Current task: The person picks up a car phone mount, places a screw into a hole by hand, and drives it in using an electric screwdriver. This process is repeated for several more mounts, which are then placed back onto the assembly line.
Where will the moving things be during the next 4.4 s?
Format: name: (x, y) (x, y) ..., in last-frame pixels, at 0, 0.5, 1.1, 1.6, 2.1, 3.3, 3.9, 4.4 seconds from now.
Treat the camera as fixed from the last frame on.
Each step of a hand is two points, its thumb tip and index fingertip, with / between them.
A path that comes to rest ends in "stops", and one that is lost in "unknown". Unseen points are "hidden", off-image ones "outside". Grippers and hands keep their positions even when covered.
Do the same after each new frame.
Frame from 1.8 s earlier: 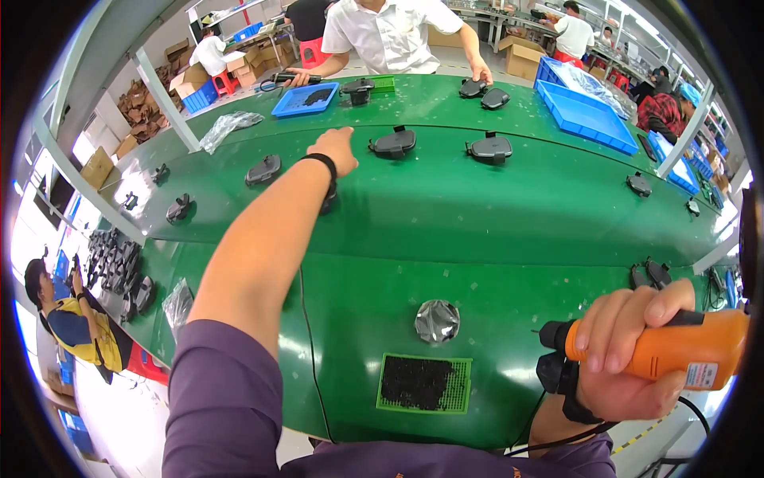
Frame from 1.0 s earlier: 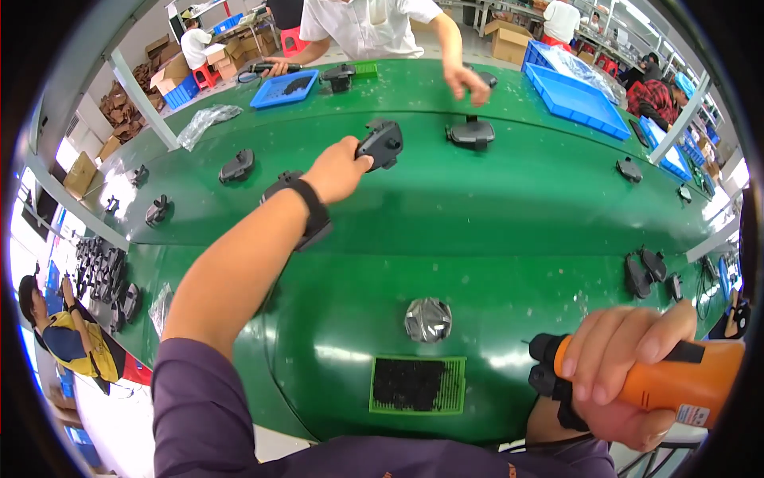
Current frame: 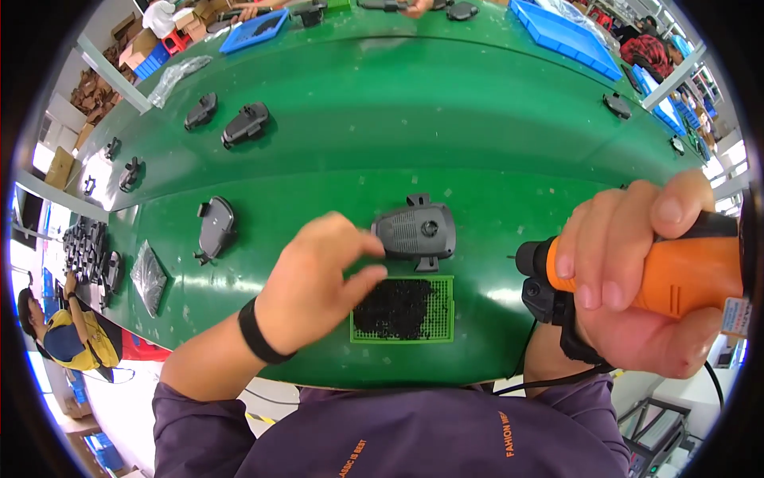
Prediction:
orange electric screwdriver: (645, 270) (642, 289) (579, 289) (565, 295) (593, 311) (553, 287) (586, 291) (609, 183)
black car phone mount: (415, 232) (415, 232) (415, 232) (415, 232) (415, 232) (415, 232) (415, 232) (434, 230)
left hand: (381, 269)/(378, 243) (396, 319)/(393, 310) (449, 313)/(444, 298) (453, 298)/(448, 286) (428, 313)/(419, 303) (455, 318)/(443, 304) (457, 328)/(449, 310) (420, 305)/(412, 288)
right hand: (675, 363)/(636, 217) (658, 371)/(610, 227) (644, 329)/(592, 232) (670, 350)/(605, 219) (616, 394)/(564, 246) (642, 314)/(589, 216) (647, 308)/(612, 227) (604, 200)/(556, 141)

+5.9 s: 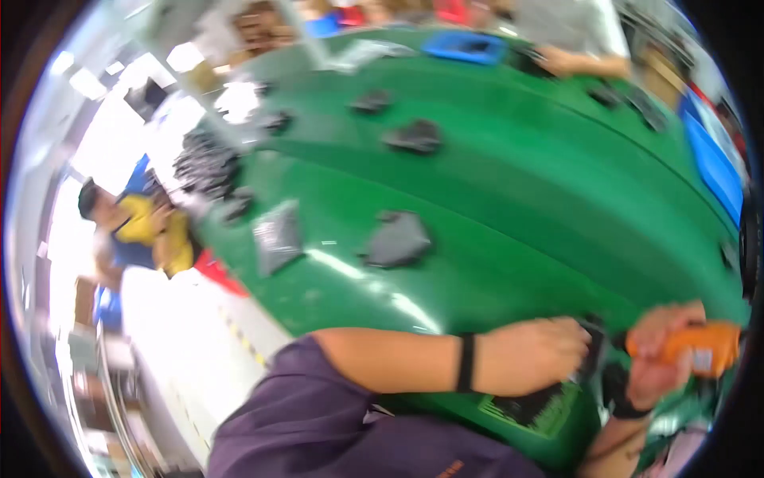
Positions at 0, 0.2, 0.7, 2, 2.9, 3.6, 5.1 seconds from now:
orange electric screwdriver: (680, 347) (655, 341) (638, 405) (657, 373) (647, 394) (663, 430) (648, 440)
black car phone mount: (585, 349) (565, 344) (574, 340) (561, 344) stops
left hand: (544, 376)/(550, 363) (552, 376)/(556, 359) (565, 383)/(563, 366) (541, 361)/(564, 316) (544, 362)/(566, 317) (519, 412)/(520, 402) (557, 412)/(584, 391)

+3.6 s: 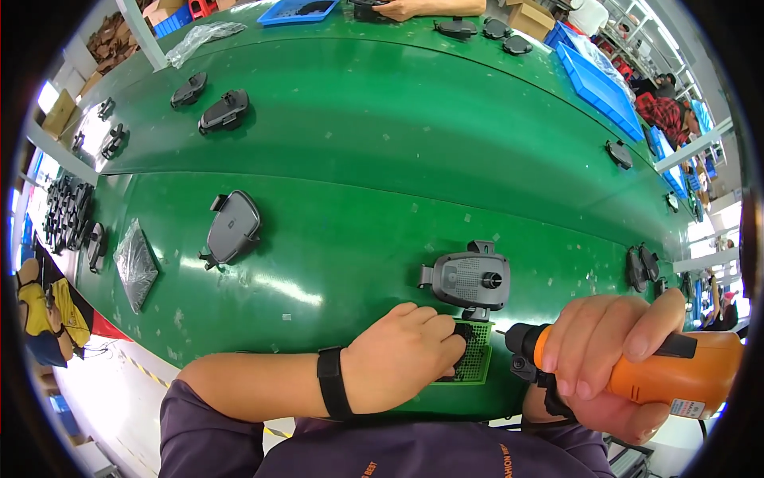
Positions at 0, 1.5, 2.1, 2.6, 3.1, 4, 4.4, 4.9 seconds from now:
orange electric screwdriver: (633, 362) (614, 376) (615, 372) (616, 356) (581, 386) (580, 220) (577, 214) (573, 208)
black car phone mount: (469, 280) (469, 280) (469, 280) (469, 280) (469, 280) (455, 273) stops
left hand: (444, 366)/(441, 356) (486, 359)/(508, 329) (479, 358)/(510, 327) (476, 358)/(502, 314) (485, 357)/(522, 301) (459, 292)/(453, 253) stops
right hand: (645, 436)/(645, 333) (680, 410)/(668, 351) (669, 404)/(659, 342) (654, 387)/(643, 336) (649, 433)/(656, 350) (571, 230)/(530, 179) (574, 226)/(526, 180) (554, 230)/(508, 187)

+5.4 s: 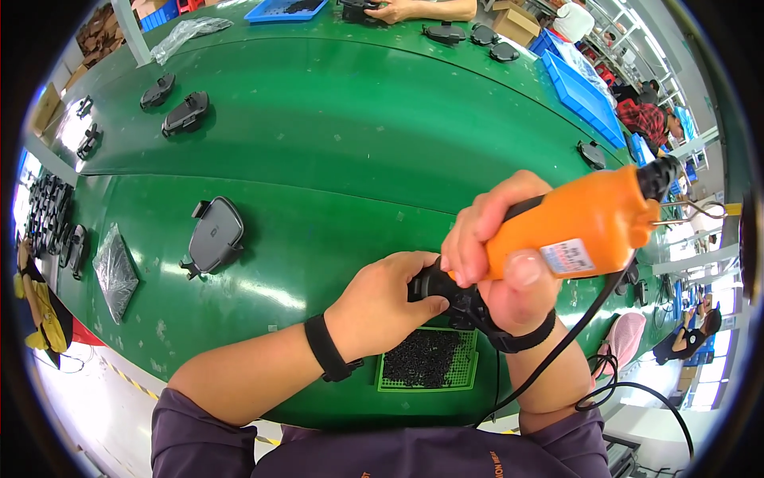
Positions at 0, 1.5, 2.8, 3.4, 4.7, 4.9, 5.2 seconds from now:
orange electric screwdriver: (561, 233) (626, 372) (647, 309) (622, 326) (682, 360) (672, 371) (674, 375)
black car phone mount: (438, 287) (460, 285) (462, 286) (466, 287) (388, 130) (353, 126) (339, 124)
left hand: (441, 304)/(437, 270) (446, 365)/(450, 356) (432, 315)/(463, 287) (437, 316)/(467, 290) (374, 158)/(375, 126) (348, 143)/(342, 111) (262, 238)/(234, 170)
right hand: (521, 261)/(486, 214) (631, 424)/(611, 360) (643, 333)/(604, 271) (619, 353)/(590, 305) (684, 390)/(667, 311) (674, 406)/(659, 320) (668, 409)/(655, 319)

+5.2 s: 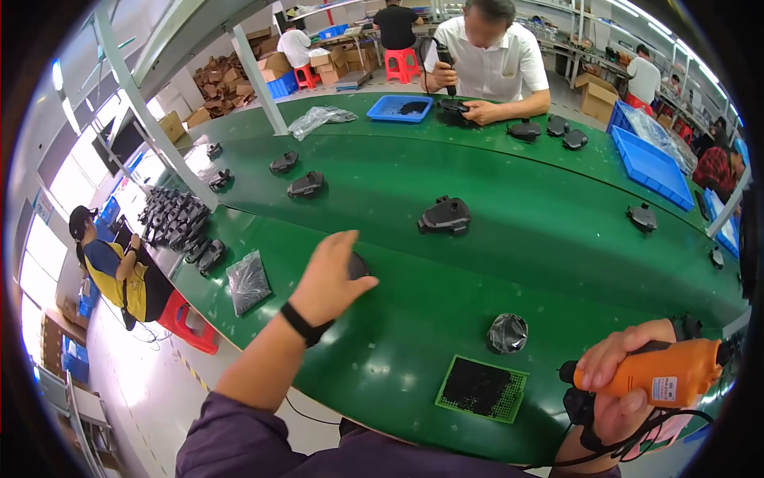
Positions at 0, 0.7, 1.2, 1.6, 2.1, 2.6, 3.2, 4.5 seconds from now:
orange electric screwdriver: (647, 373) (651, 362) (654, 365) (648, 372) (647, 360) (646, 354) (655, 367) (653, 401)
black car phone mount: (307, 185) (307, 185) (307, 185) (299, 186) (321, 184) (329, 190) stops
black car phone mount: (356, 266) (356, 266) (356, 266) (356, 266) (356, 266) (356, 266) (342, 265) (509, 339)
left hand: (368, 283)/(356, 236) (334, 299)/(317, 252) (253, 213)/(250, 192) (287, 198)/(282, 174) (312, 206)/(306, 170) (320, 205)/(315, 183) (330, 287)/(328, 265) (500, 327)/(491, 323)
right hand: (631, 396)/(630, 329) (630, 393)/(628, 327) (627, 376)/(628, 320) (622, 360)/(626, 318) (626, 340)/(631, 307) (646, 357)/(630, 292) (630, 414)/(633, 339) (538, 327)/(528, 348)

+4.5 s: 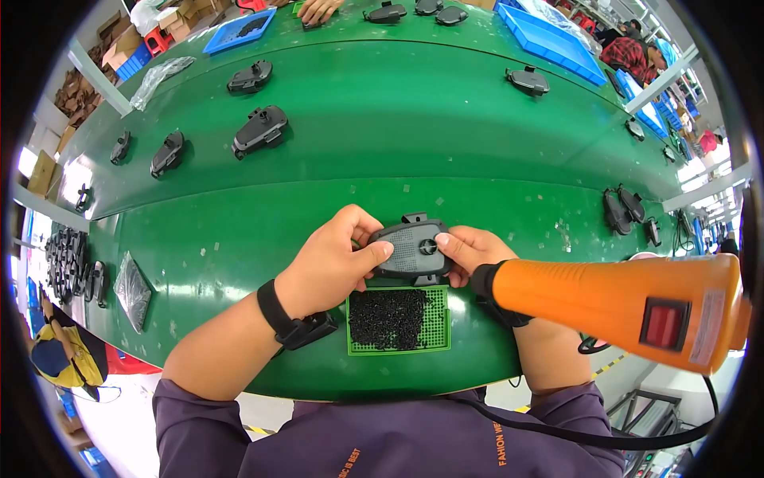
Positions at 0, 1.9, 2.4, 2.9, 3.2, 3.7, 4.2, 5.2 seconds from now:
orange electric screwdriver: (615, 305) (625, 262) (623, 269) (588, 168) (575, 164) (576, 179) (641, 239) (628, 263)
black car phone mount: (408, 250) (430, 224) (430, 224) (427, 242) (430, 243) (436, 247) (441, 237) (441, 237)
left hand: (388, 242)/(377, 237) (443, 281)/(434, 267) (442, 285)/(440, 252) (401, 279)/(422, 234) (405, 277)/(426, 234) (416, 277)/(434, 235) (414, 332)/(429, 311) (440, 310)/(444, 299)
right hand: (439, 229)/(435, 255) (663, 281)/(632, 131) (624, 278)/(596, 156) (552, 153)/(528, 108) (530, 150)/(515, 128) (536, 174)/(523, 155) (665, 256)/(649, 148) (576, 289)/(556, 193)

